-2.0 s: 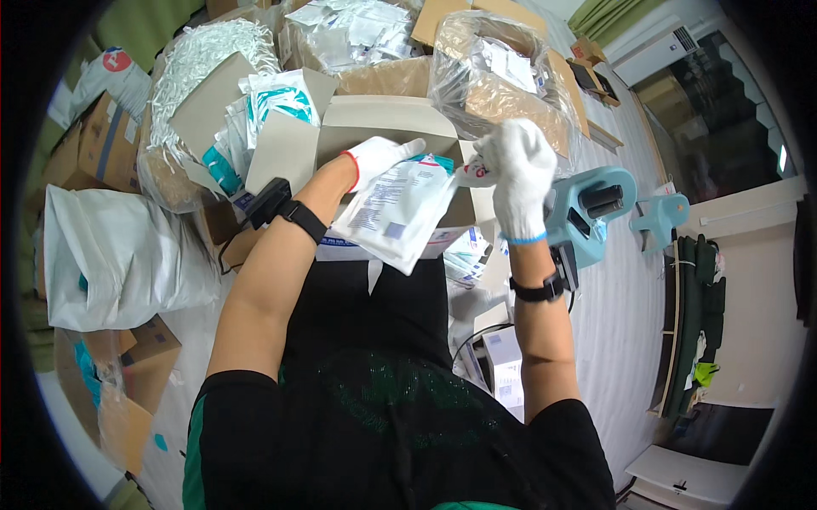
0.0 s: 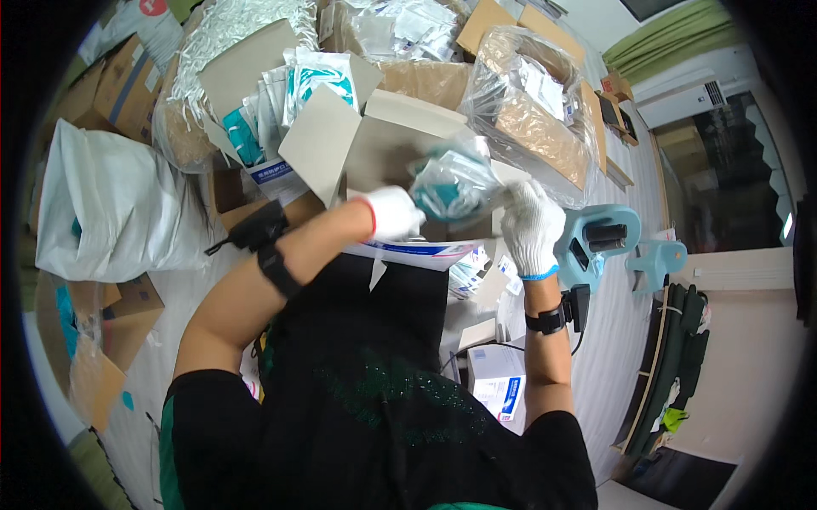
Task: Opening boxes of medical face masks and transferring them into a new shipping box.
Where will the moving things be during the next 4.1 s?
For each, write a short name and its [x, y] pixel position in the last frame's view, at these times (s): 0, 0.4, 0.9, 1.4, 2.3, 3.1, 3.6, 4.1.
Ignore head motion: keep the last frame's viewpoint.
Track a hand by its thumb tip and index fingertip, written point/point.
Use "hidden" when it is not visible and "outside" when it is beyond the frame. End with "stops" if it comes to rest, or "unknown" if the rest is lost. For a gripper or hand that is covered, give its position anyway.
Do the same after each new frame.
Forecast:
open white cardboard mask box: [406, 185] [397, 190] [412, 217] [410, 218] [421, 209] [415, 200] [415, 214] [409, 211]
bunch of plastic mask packets: [456, 182] [471, 186] [515, 209] [511, 208] [443, 230] [619, 71] hidden hidden
left hand: [417, 226]/[400, 228] [403, 284]/[397, 279] [413, 319]/[396, 306] [417, 299]/[403, 289] [453, 177]/[458, 171] [347, 184]/[349, 159] [348, 207]/[346, 158] [319, 99]/[281, 89]
right hand: [525, 197]/[513, 187] [538, 199]/[531, 197] [579, 225]/[571, 225] [564, 224]/[557, 225] [506, 211]/[505, 201] [626, 102]/[609, 95] [487, 198]/[477, 164] [431, 276]/[421, 257]

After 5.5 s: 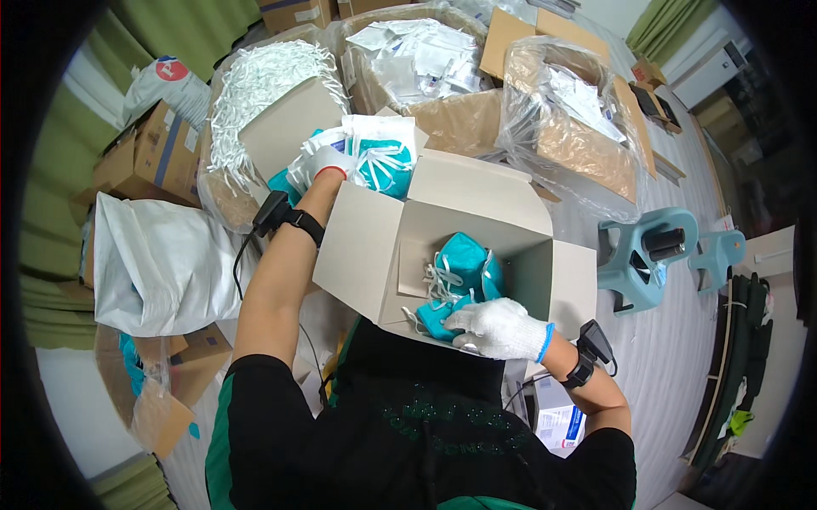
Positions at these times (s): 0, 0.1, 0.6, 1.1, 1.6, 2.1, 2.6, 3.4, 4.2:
bunch of plastic mask packets: [377, 156] [379, 155] [339, 111] [483, 204] [506, 279] [491, 304] [475, 310] [484, 306] [507, 296]
left hand: [361, 153]/[333, 154] [361, 150]/[337, 153] [308, 133]/[301, 133] [426, 145]/[431, 133] [503, 278]/[503, 213] [504, 290]/[491, 266] [502, 290]/[496, 237] [509, 250]/[495, 247] [474, 305]/[457, 299]
right hand: [460, 343]/[453, 328] [460, 343]/[453, 328] [459, 345]/[452, 329] [595, 208]/[550, 172] [547, 244]/[538, 252] [509, 287]/[526, 261] [492, 270]/[497, 258] [513, 204]/[506, 214] [563, 214]/[552, 197]

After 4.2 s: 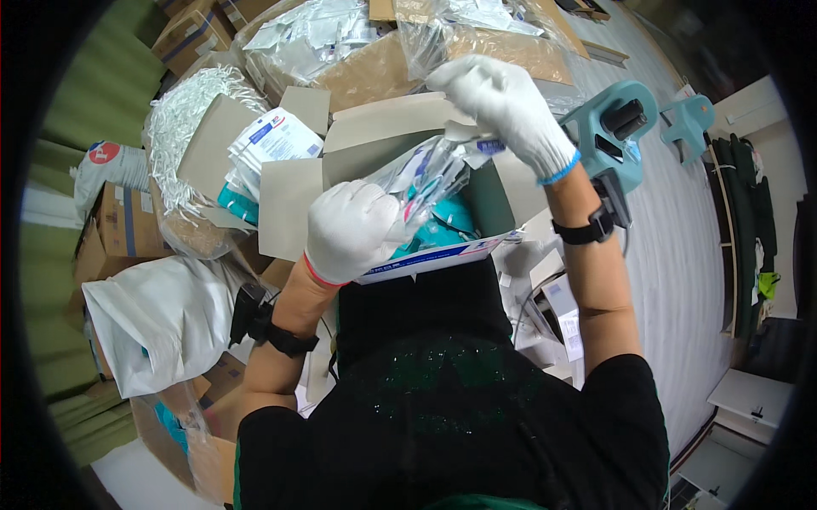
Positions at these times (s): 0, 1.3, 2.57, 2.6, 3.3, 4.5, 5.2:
bunch of plastic mask packets: [421, 185] [446, 173] [424, 191] [429, 187] [456, 162] [627, 144] [590, 139]
left hand: [408, 214]/[387, 214] [443, 193]/[438, 200] [377, 182]/[399, 198] [375, 175]/[395, 195] [350, 168]/[366, 171] [381, 205]/[372, 186] [477, 172]/[480, 144]
right hand: [447, 89]/[441, 85] [464, 88]/[465, 96] [471, 194]/[462, 189] [480, 184]/[473, 179] [521, 140]/[522, 141] [598, 127]/[586, 111] [573, 117]/[556, 107]

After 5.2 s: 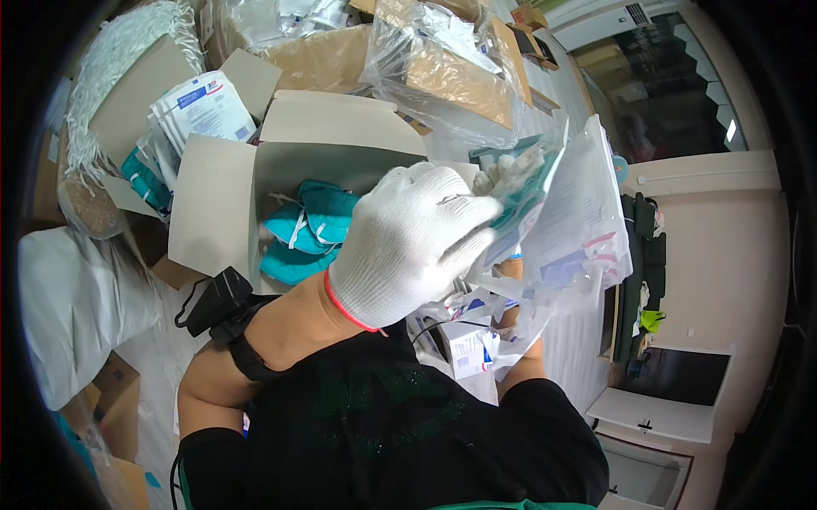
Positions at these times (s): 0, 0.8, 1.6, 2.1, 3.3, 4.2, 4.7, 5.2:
bunch of plastic mask packets: [562, 217] [419, 172] [501, 1] hidden hidden hidden hidden hidden
bunch of plastic mask packets: [204, 112] [204, 112] [204, 112] [203, 119] [216, 92] [220, 99] [224, 52] [370, 181]
left hand: [469, 231]/[490, 210] [378, 172]/[368, 172] [327, 266]/[317, 237] [195, 126]/[161, 133] [201, 115]/[189, 88] [214, 119]/[185, 102] [189, 69]/[190, 45] [409, 109]/[407, 104]
right hand: [536, 181]/[521, 166] [488, 131]/[476, 137] [518, 32]/[505, 33] [432, 82]/[421, 76] [353, 117]/[343, 105] [337, 125]/[328, 114] [319, 47]/outside [432, 71]/[419, 73]

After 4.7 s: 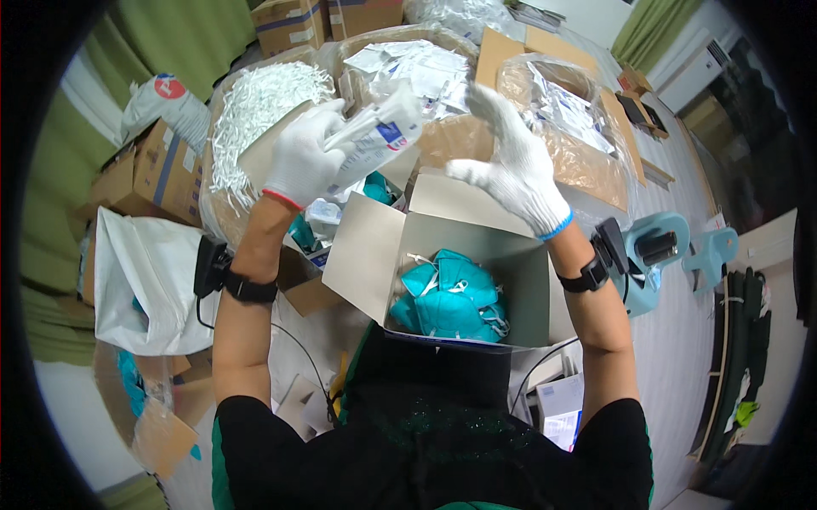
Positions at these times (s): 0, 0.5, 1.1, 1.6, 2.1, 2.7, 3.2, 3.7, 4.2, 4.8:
bunch of plastic mask packets: [374, 138] [497, 264] [533, 302] [468, 261] [471, 283] [514, 255] [589, 216] [627, 164] [596, 84] hidden
bunch of plastic mask packets: [325, 210] [325, 210] [325, 210] [325, 210] [325, 210] [325, 210] [325, 210] [325, 210] [337, 166] [354, 167]
left hand: [346, 148]/[344, 127] [524, 204]/[523, 198] [511, 277]/[524, 260] [434, 245]/[440, 256] [428, 262]/[426, 281] [401, 242]/[406, 294] [433, 260]/[431, 300] [466, 302]/[459, 306] [311, 170]/[292, 169] [350, 187]/[334, 172]
right hand: [453, 150]/[476, 95] [539, 172]/[530, 173] [601, 190]/[586, 190] [525, 352]/[576, 235] [533, 283]/[529, 274] [578, 258]/[573, 264] [630, 223]/[621, 227] [614, 201]/[617, 214] [609, 108]/[597, 111] [563, 157]/[556, 158]

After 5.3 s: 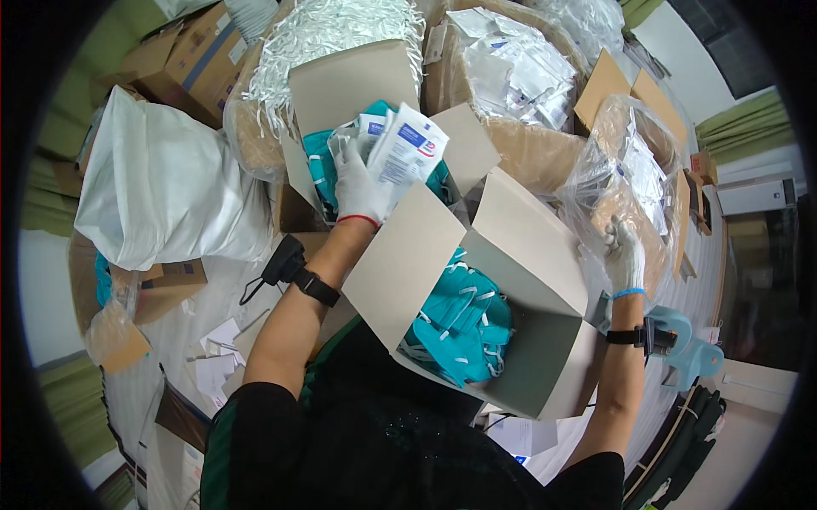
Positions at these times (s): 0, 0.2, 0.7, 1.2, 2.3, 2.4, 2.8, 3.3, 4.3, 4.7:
bunch of plastic mask packets: [402, 153] [397, 154] [439, 114] [616, 321] [489, 357] [478, 347] [475, 342] [503, 344] [653, 256] [581, 268]
left hand: [390, 176]/[351, 132] [389, 175]/[354, 150] [383, 135]/[388, 114] [610, 326]/[649, 297] [521, 336]/[504, 327] [506, 300]/[502, 314] [483, 304]/[490, 313] [462, 251]/[454, 257] [474, 352]/[471, 341] [530, 276]/[526, 257]
right hand: [622, 222]/[613, 216] [619, 222]/[609, 215] [594, 214]/[624, 167] [698, 342]/[701, 325] [611, 283]/[597, 285] [599, 314]/[616, 303] [505, 419]/[550, 390] [567, 366]/[565, 359] [688, 307]/[683, 303] [644, 271]/[636, 272]

